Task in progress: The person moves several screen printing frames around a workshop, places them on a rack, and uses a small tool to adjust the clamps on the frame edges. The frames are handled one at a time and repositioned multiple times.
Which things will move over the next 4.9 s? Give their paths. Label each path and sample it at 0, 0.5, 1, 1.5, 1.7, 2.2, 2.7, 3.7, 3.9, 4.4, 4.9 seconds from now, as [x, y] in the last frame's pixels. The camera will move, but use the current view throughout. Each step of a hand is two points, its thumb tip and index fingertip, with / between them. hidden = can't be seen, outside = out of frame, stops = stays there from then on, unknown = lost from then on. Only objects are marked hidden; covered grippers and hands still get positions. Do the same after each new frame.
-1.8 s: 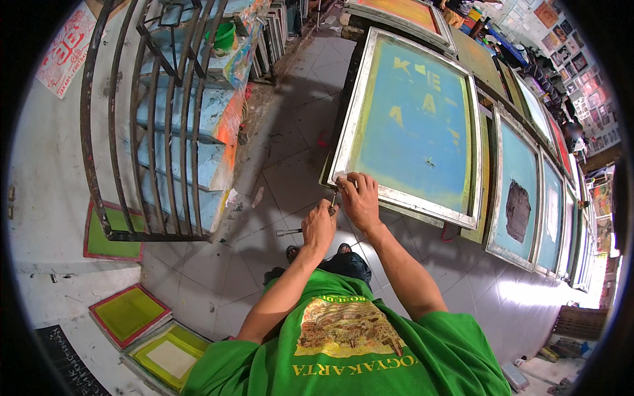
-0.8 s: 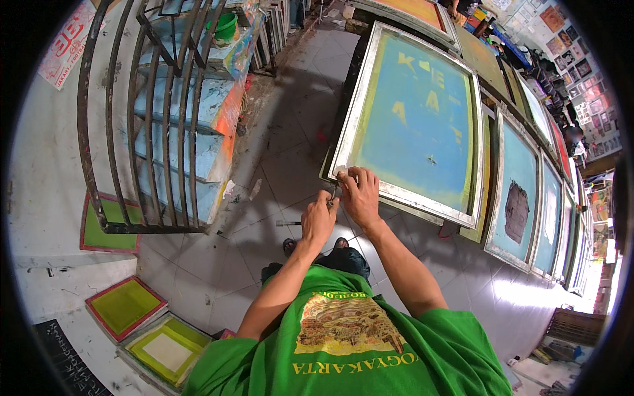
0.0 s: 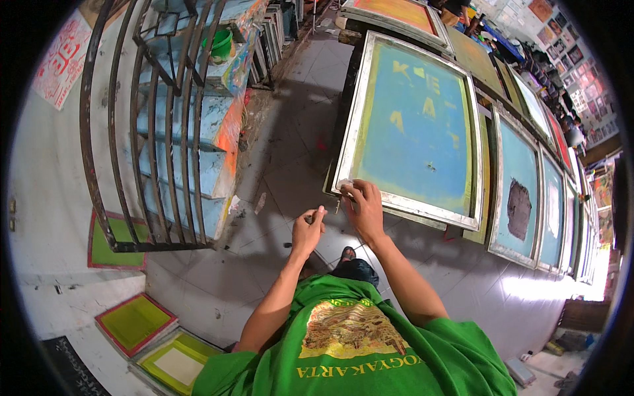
Y-shaped socket wrench: [306, 226] [302, 177] [327, 161] [324, 165] [324, 166] [326, 165] stops
left hand: [325, 206]/[325, 209] [335, 197]/[349, 174] [339, 198]/[347, 181] [339, 201]/[343, 184] [341, 201]/[345, 186] [339, 199]/[343, 183] stops
right hand: [347, 201]/[348, 189] [339, 210]/[324, 213] [335, 212]/[320, 219] [338, 214]/[329, 223] [338, 214]/[328, 221] [327, 210]/[327, 219] [327, 212]/[331, 218] [329, 211]/[330, 220] [330, 211]/[333, 221] stops

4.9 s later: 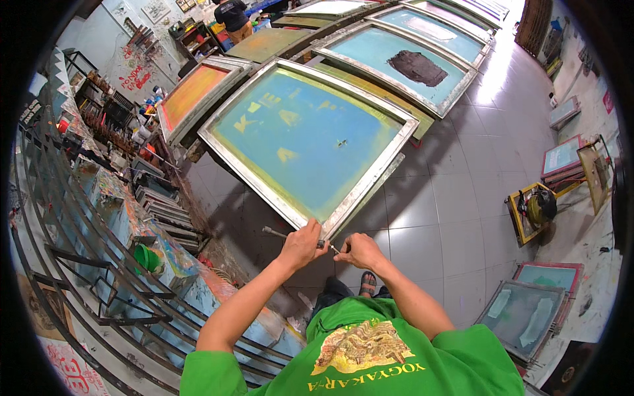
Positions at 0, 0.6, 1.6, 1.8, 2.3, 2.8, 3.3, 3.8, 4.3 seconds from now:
Y-shaped socket wrench: [292, 239] [293, 238] [299, 238] [299, 237] [298, 238] [297, 239] [292, 240] [302, 244] [348, 288]
left hand: [328, 242]/[316, 231] [328, 242]/[317, 230] [331, 243]/[321, 229] [332, 243]/[321, 230] [331, 243]/[321, 229] [330, 244]/[319, 231] [326, 242]/[315, 232] [322, 245]/[313, 223] [360, 275]/[356, 277]
right hand: [336, 259]/[346, 254] [335, 262]/[343, 259] [340, 257]/[353, 256] [340, 258]/[350, 258] [339, 259]/[351, 257] [338, 256]/[342, 262] [381, 252]/[385, 257] [404, 307]/[407, 310] [355, 334]/[376, 330]

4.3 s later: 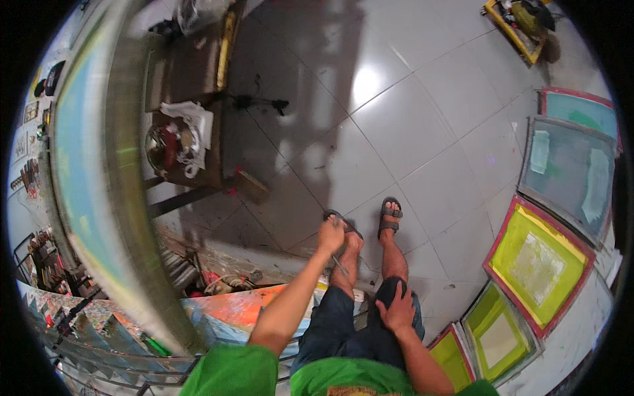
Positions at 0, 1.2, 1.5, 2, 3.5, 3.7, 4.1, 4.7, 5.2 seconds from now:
Y-shaped socket wrench: [335, 247] [310, 183] [356, 234] hidden [106, 336] hidden hidden hidden [137, 281]
left hand: [341, 220]/[338, 223] [317, 173]/[314, 172] [362, 233]/[358, 225] [349, 317]/[344, 308] [95, 335]/[96, 334] [97, 326]/[97, 323] [97, 325]/[99, 328] [93, 313]/[93, 307] [106, 260]/[120, 254]
right hand: [378, 305]/[403, 283] [399, 298]/[423, 275] [394, 302]/[415, 282] [398, 291]/[409, 265] [173, 264]/[178, 249] [185, 253]/[194, 241] [251, 274]/[259, 274] [166, 260]/[267, 234] [153, 251]/[180, 246]

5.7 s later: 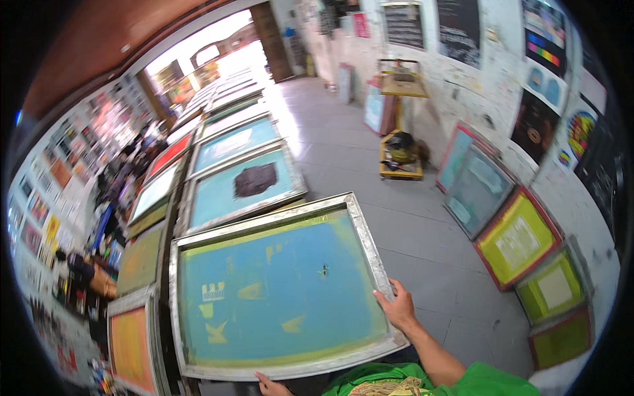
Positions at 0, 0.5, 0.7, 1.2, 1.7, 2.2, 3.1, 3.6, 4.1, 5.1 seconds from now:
blue screen printing frame with yellow letters: [277, 292] [452, 264] [496, 295] [537, 367] [532, 392] outside outside outside stops
Y-shaped socket wrench: [332, 373] [424, 323] [455, 299] [498, 292] [528, 285] [540, 305] [538, 344] [533, 359] [544, 332] [463, 201]
left hand: [254, 370]/[268, 374] [414, 272]/[410, 279] [469, 264]/[463, 275] [520, 280]/[508, 288] [538, 290]/[533, 291] [549, 302]/[544, 306] [545, 334]/[539, 338] [543, 336]/[537, 341] [545, 304]/[544, 305] [434, 230]/[435, 234]
right hand: [375, 295]/[388, 282] [522, 317]/[512, 315] [540, 337]/[534, 335] [543, 372]/[539, 373] [544, 394]/[541, 392] unknown

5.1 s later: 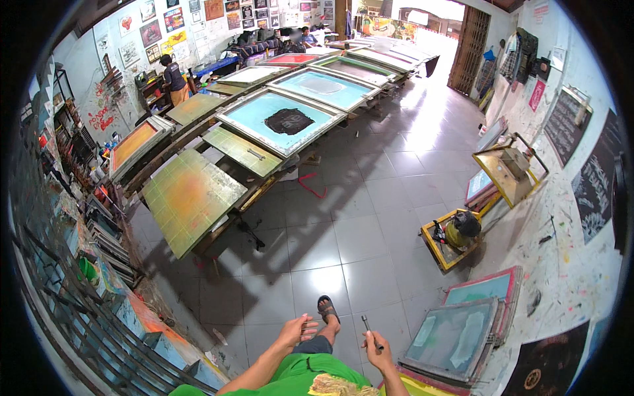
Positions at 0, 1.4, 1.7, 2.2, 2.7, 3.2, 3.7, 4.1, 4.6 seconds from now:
teal screen printing frame with black ink patch: [280, 118] [280, 118] [279, 120] [279, 119] [256, 103] [233, 83] [243, 54] [199, 85] [221, 122]
Y-shaped socket wrench: [372, 339] [360, 148] [345, 142] [345, 138] [341, 127] [299, 40] outside outside [302, 10]
slotted metal clamp bracket: hidden [229, 99] [227, 96] [227, 92] hidden hidden hidden hidden [340, 128]
left hand: [306, 313]/[314, 318] [235, 143]/[234, 151] [235, 141]/[234, 153] [236, 133]/[238, 148] [223, 130]/[220, 140] [279, 151]/[270, 157] [273, 123]/[248, 132] [229, 241]/[213, 251] [223, 194]/[227, 208]
right hand: [369, 333]/[365, 337] [356, 130]/[350, 140] [339, 128]/[336, 138] [337, 133]/[343, 137] [334, 117]/[334, 125] [295, 37]/[286, 45] outside outside [285, 9]/[285, 7]

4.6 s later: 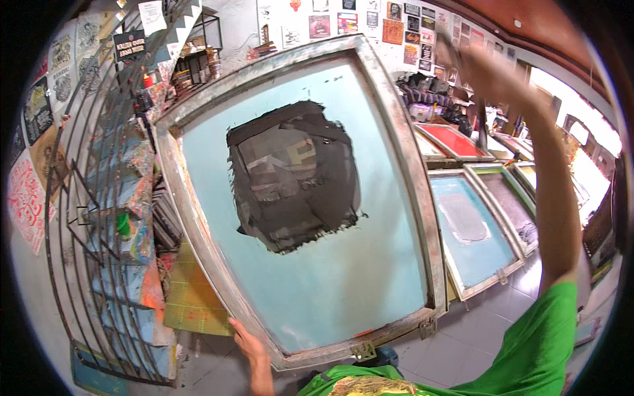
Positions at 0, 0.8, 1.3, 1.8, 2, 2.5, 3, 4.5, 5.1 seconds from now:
teal screen printing frame with black ink patch: [307, 208] [347, 263] [351, 266] [354, 274] [357, 269] stops
Y-shaped socket wrench: [475, 94] [429, 310] [433, 298] [451, 322] [452, 323] [447, 319] [451, 316] [416, 327] [399, 327]
slotted metal clamp bracket: [428, 328] [420, 335] [419, 330] [419, 326] [421, 329] [421, 329] [421, 329] [410, 329] [378, 332]
left hand: [231, 317]/[244, 316] [274, 283]/[280, 309] [291, 285]/[286, 297] [299, 296]/[296, 295] [349, 309]/[347, 305] [366, 316]/[363, 313] [368, 317]/[364, 315] [357, 310]/[355, 310] [349, 312]/[346, 310]
right hand: [442, 79]/[446, 74] [427, 296]/[426, 301] [428, 288]/[431, 293] [436, 323]/[438, 320] [437, 325]/[440, 324] [435, 320]/[439, 321] [430, 320]/[435, 324] [411, 328]/[414, 327] [380, 330]/[382, 337]

